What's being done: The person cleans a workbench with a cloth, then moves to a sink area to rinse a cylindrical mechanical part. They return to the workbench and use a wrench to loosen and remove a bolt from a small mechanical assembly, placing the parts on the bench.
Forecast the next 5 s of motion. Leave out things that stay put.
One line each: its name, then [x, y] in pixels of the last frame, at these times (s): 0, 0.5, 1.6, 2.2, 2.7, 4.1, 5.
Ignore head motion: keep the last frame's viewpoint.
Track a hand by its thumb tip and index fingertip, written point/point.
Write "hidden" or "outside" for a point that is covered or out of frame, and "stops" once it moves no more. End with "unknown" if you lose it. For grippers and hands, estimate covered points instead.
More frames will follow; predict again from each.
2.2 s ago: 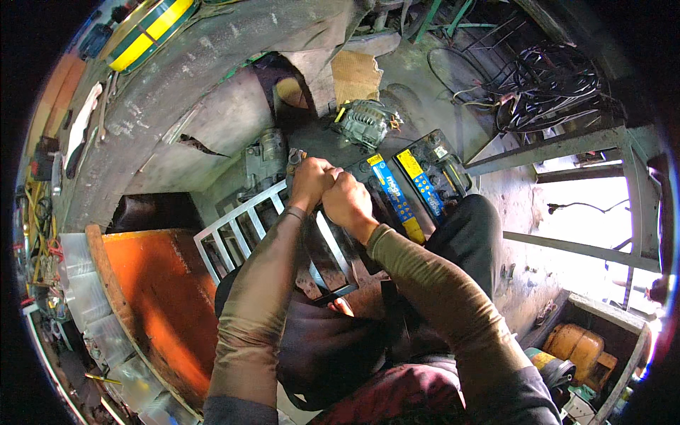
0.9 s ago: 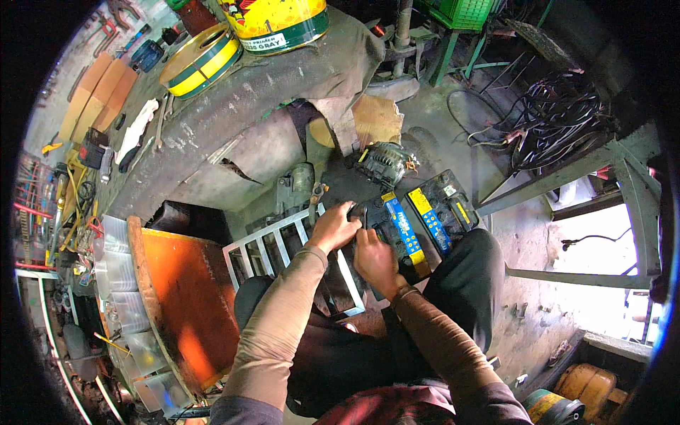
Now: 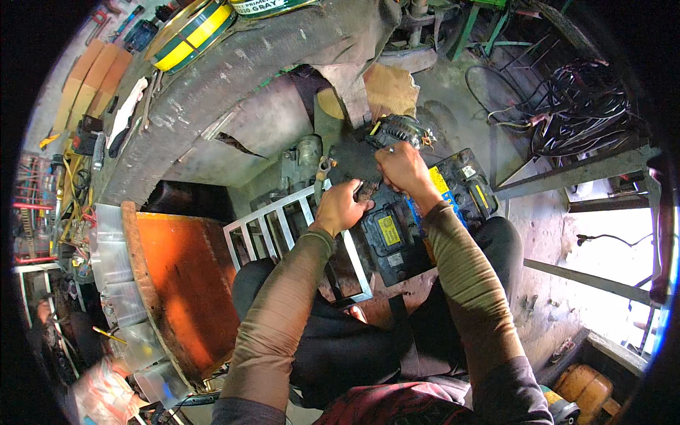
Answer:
T-handle socket wrench: [387, 157] [374, 170] [366, 187] [361, 211] [363, 222] [377, 179] [359, 254]
left hand: [371, 205]/[358, 183] [374, 204]/[362, 185] [370, 209]/[360, 202] [361, 206]/[361, 181] [365, 203]/[363, 190] [369, 208]/[356, 181] [370, 204]/[361, 180]
right hand: [378, 154]/[383, 165] [367, 165]/[375, 173] [353, 183]/[358, 184] [349, 211]/[357, 206] [355, 218]/[357, 215] [371, 147]/[372, 161] [346, 253]/[356, 251]

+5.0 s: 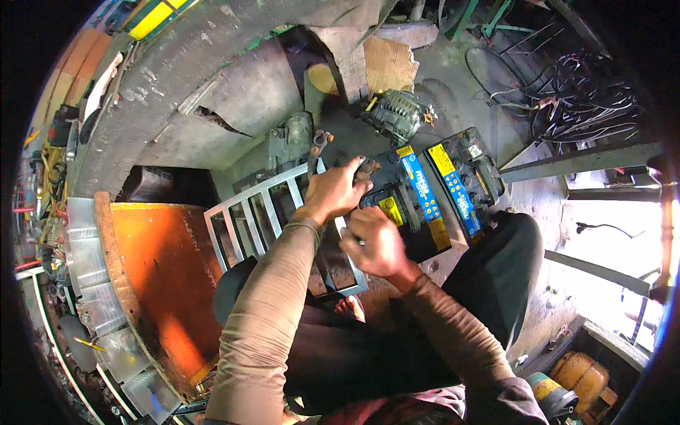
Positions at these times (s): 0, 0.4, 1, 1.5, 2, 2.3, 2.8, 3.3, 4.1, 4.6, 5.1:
short battery cable with terminal clamps: [313, 165] [311, 164] [313, 152] [340, 168] [360, 176] [371, 182] [365, 233] hidden hidden hidden hidden
T-handle socket wrench: [359, 240] [462, 158] [475, 139] [473, 136] [441, 151] [407, 174] [433, 216] hidden hidden hidden hidden
small silver combination wrench: hidden hidden hidden hidden [342, 178] [356, 183] hidden hidden hidden hidden hidden
left hand: [369, 185]/[358, 159] [367, 186]/[355, 159] [362, 189]/[356, 163] [362, 177]/[351, 157] [369, 193]/[346, 147] [381, 205]/[361, 150] [372, 243]/[371, 201] unknown
right hand: [345, 239]/[356, 237] [428, 151]/[432, 151] [453, 128]/[446, 145] [455, 125]/[448, 141] [415, 148]/[406, 146] [376, 184]/[375, 184] [380, 243]/[394, 219] unknown

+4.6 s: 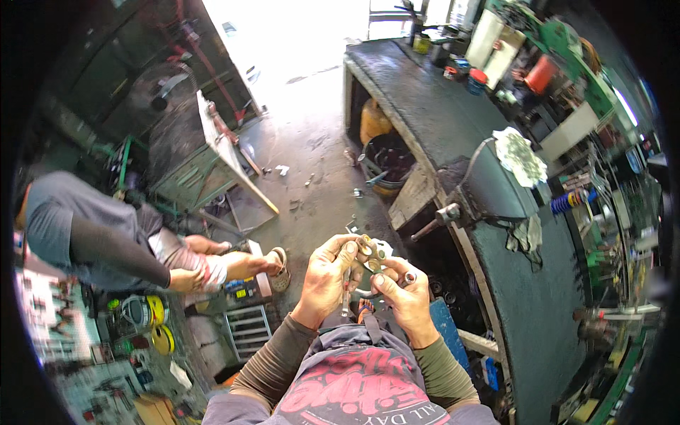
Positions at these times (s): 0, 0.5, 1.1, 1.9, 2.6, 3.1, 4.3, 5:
short battery cable with terminal clamps: [364, 292] [411, 285] [486, 279] [524, 313] [530, 306] [535, 249] [459, 125] [483, 125]
T-handle socket wrench: [408, 278] [451, 294] [511, 299] [531, 343] [546, 340] [565, 282] [562, 197] [458, 300]
small silver combination wrench: [346, 294] [390, 281] [476, 210] [493, 268] [520, 261] stops
stained white rag: [518, 157] [518, 157] [518, 157] [518, 157] [518, 157] [518, 157] [563, 181] [555, 206]
left hand: [352, 244]/[363, 241] [420, 237]/[428, 243] [497, 238]/[491, 235] [528, 256]/[530, 253] [531, 281]/[525, 285] [546, 213]/[540, 219] [478, 96]/[481, 113] [510, 113]/[506, 125]
right hand: [376, 278]/[375, 261] [425, 276]/[431, 263] [494, 281]/[501, 267] [530, 319]/[535, 316] [551, 326]/[550, 316] [563, 274]/[552, 256] [558, 188]/[563, 190] [457, 292]/[454, 291]

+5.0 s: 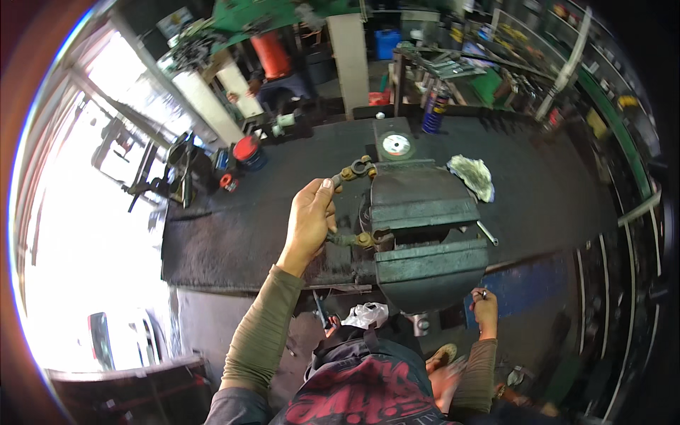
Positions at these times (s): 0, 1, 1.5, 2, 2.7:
short battery cable with terminal clamps: [334, 236] [362, 220] [362, 219] [361, 221] [368, 220]
T-handle socket wrench: [481, 293] [322, 310] [434, 313] [389, 328] [316, 345]
steel vise handle: [421, 322] [358, 326] [420, 319] [439, 313] [356, 325]
left hand: [328, 180]/[342, 193] [367, 165]/[376, 180] [374, 165]/[383, 181] [367, 165]/[377, 181] [364, 163]/[375, 177]
right hand: [474, 292]/[470, 292] [308, 339]/[306, 320] [424, 318]/[425, 303] [456, 315]/[461, 297] [317, 320]/[312, 326]

